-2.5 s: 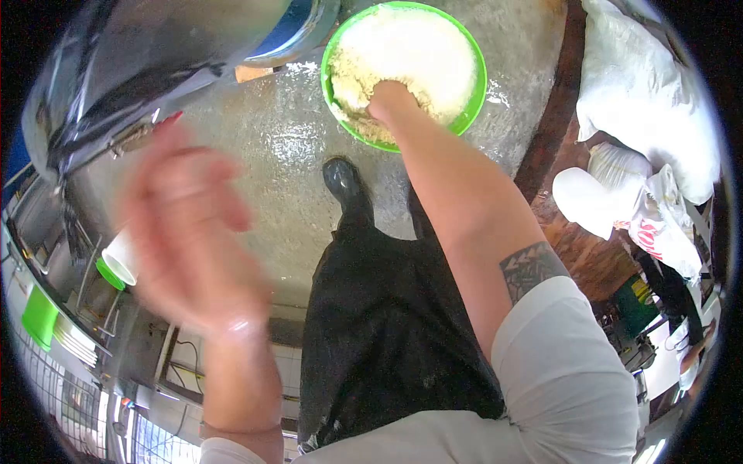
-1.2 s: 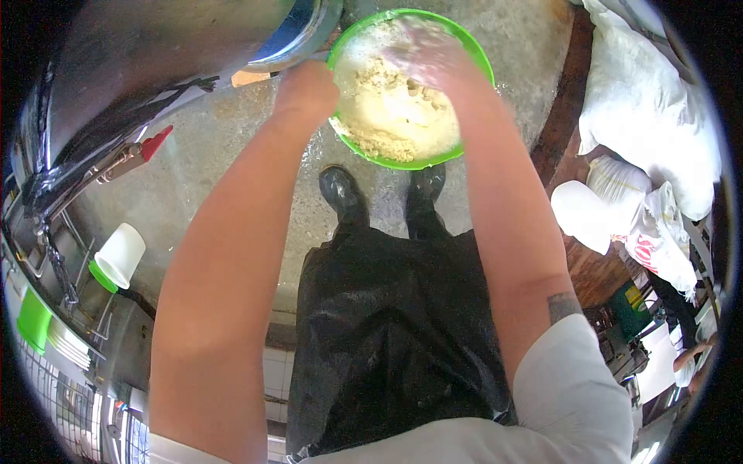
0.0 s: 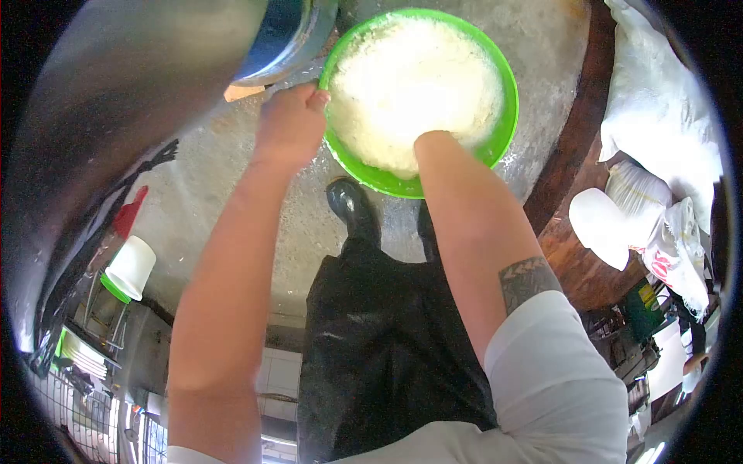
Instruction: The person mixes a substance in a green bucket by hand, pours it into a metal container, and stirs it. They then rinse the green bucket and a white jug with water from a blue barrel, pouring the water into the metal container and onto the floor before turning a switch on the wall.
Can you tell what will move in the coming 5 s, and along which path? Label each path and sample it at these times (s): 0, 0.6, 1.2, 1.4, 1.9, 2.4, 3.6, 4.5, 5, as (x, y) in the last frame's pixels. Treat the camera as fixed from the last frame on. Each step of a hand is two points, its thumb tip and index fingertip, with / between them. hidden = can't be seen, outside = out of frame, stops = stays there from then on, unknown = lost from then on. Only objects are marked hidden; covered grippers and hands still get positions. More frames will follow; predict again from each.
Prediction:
green plastic bucket: (418, 103) (417, 103) (418, 104) (418, 103) (415, 102) (406, 115) (399, 164) (395, 161) (383, 158)
left hand: (322, 90)/(320, 94) (322, 90)/(321, 95) (322, 91)/(319, 92) (323, 92)/(319, 98) (322, 90)/(319, 91) (324, 136)/(316, 130) (318, 166)/(307, 149) (320, 196)/(313, 188) (322, 191)/(314, 184)
right hand: (401, 129)/(406, 118) (390, 106)/(395, 90) (377, 98)/(385, 82) (401, 113)/(409, 99) (420, 92)/(422, 71) (405, 135)/(408, 119) (407, 152)/(436, 136) (416, 180)/(420, 167) (384, 201)/(388, 183)

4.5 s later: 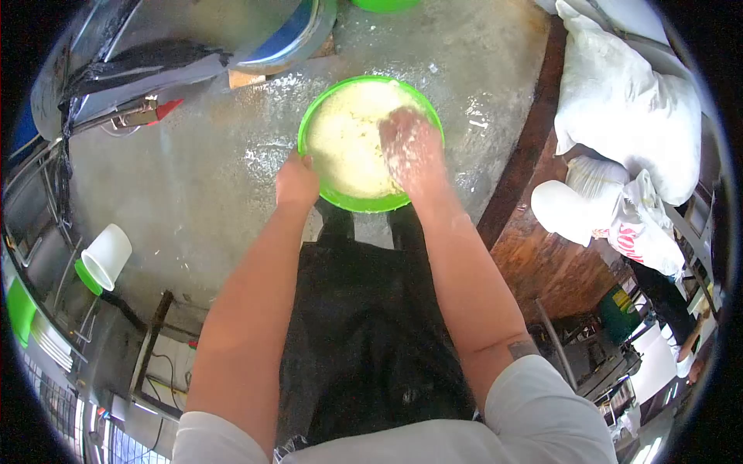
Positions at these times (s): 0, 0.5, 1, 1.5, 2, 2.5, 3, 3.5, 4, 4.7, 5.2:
green plastic bucket: (370, 144) (368, 143) (357, 141) (290, 331) hidden hidden hidden hidden hidden hidden hidden
left hand: (307, 155)/(301, 152) (309, 153)/(302, 151) (307, 135)/(297, 121) (211, 371)/(204, 330) unknown
right hand: (387, 124)/(391, 121) (361, 163)/(365, 151) (401, 161)/(409, 156) (397, 318)/(397, 308) unknown

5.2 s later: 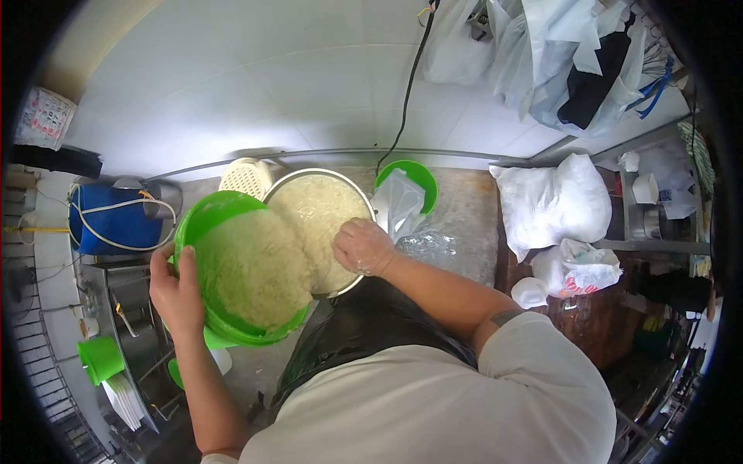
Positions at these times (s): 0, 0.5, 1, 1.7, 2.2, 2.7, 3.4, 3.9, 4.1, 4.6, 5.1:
green plastic bucket: (241, 269) (237, 269) (245, 265) (242, 262) (239, 257) (242, 261) (242, 267) (237, 267) (231, 270) (207, 284) (193, 283)
left hand: (185, 248)/(174, 245) (184, 249)/(174, 247) (184, 250)/(177, 245) (185, 247)/(176, 241) (185, 243)/(177, 238) (184, 249)/(177, 243) (187, 245)/(179, 239) (193, 235)/(183, 233) (198, 231)/(183, 228) (201, 227)/(186, 226) (220, 206)/(203, 211)
right hand: (338, 245)/(345, 244) (335, 239)/(337, 230) (360, 225)/(355, 222) (346, 223)/(341, 223) (346, 217)/(341, 217) (347, 209)/(342, 209) (351, 217)/(345, 218) (395, 233)/(393, 242) (376, 223)/(380, 219) (321, 275)/(305, 232) (332, 264)/(336, 251)

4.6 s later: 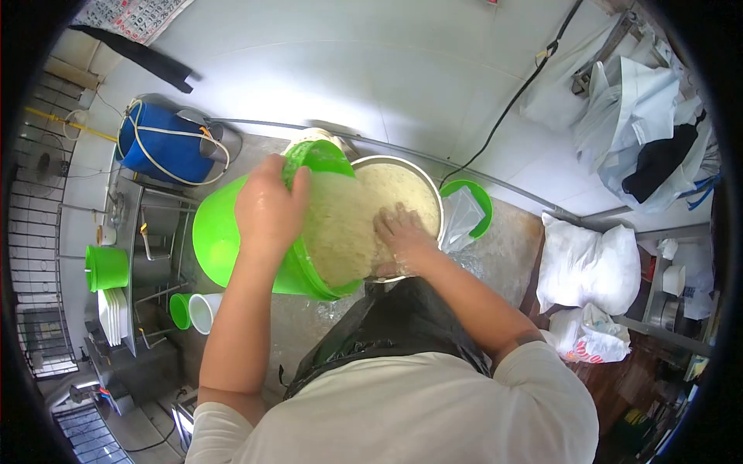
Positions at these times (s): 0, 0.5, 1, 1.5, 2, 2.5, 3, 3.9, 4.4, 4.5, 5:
green plastic bucket: (284, 225) (270, 220) (267, 220) (267, 226) (260, 217) (274, 173) (271, 180) (279, 182) (259, 195) (255, 195) (246, 206)
left hand: (302, 169)/(282, 163) (330, 156)/(307, 155) (319, 160)/(297, 158) (272, 160)/(256, 157) (255, 148)/(250, 134) (305, 123)/(300, 106) (310, 127)/(302, 116) (319, 143)/(306, 119) (314, 191)/(296, 155) (304, 188)/(287, 152) (258, 168)/(244, 142)
right hand: (381, 258)/(380, 213) (392, 252)/(398, 242) (330, 249)/(310, 223) (367, 217)/(371, 189) (394, 237)/(400, 216) (384, 237)/(398, 209) (372, 250)/(390, 211) (378, 243)/(387, 238) (299, 209)/(301, 199) (302, 207)/(305, 198) (341, 205)/(344, 193)

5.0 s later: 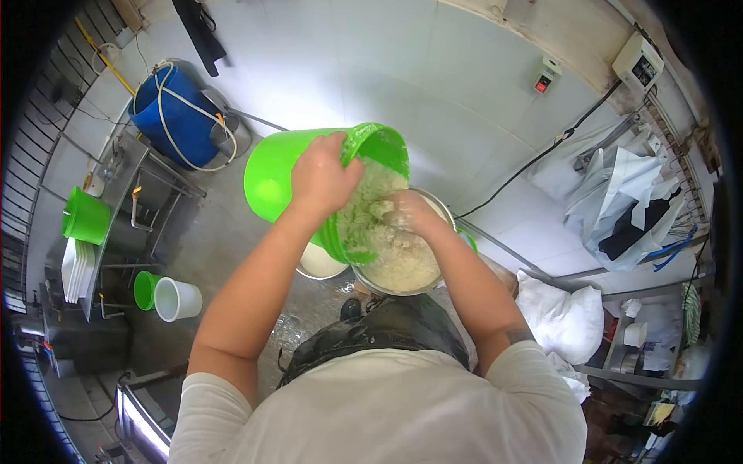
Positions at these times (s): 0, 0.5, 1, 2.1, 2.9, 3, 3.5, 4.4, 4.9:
green plastic bucket: (325, 188) (336, 191) (379, 197) (351, 178) (318, 191) (316, 191) (339, 190) (381, 227) (382, 232)
left hand: (355, 159)/(341, 133) (361, 179)/(348, 144) (364, 188)/(361, 150) (382, 232)/(384, 185) (359, 190)/(348, 154) (356, 189)/(341, 152) (359, 193)/(343, 154) (376, 213)/(350, 170) (373, 213)/(348, 172)
right hand: (385, 217)/(387, 208) (422, 247)/(423, 238) (393, 261)/(404, 227) (331, 169)/(334, 159) (378, 196)/(381, 186) (403, 214)/(407, 204) (395, 254)/(397, 240) (398, 278)/(406, 271) (389, 287)/(394, 278)

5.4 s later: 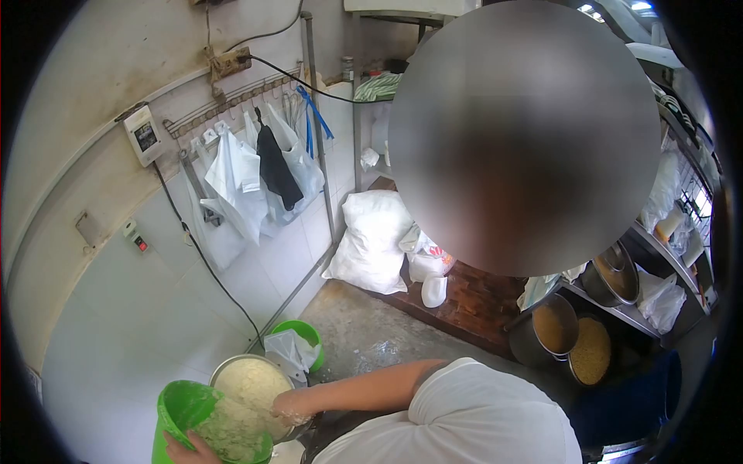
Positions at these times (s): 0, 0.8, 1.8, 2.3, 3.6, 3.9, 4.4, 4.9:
green plastic bucket: (209, 429) (193, 438) (204, 431) (202, 431) (193, 436) (199, 438) (203, 439) (184, 447)
right hand: (287, 420)/(282, 414) (270, 426)/(270, 393) (253, 428)/(247, 405) (270, 442)/(258, 425) (245, 454)/(226, 445) (248, 438)/(231, 429) (258, 406)/(251, 400) (262, 408)/(255, 400)

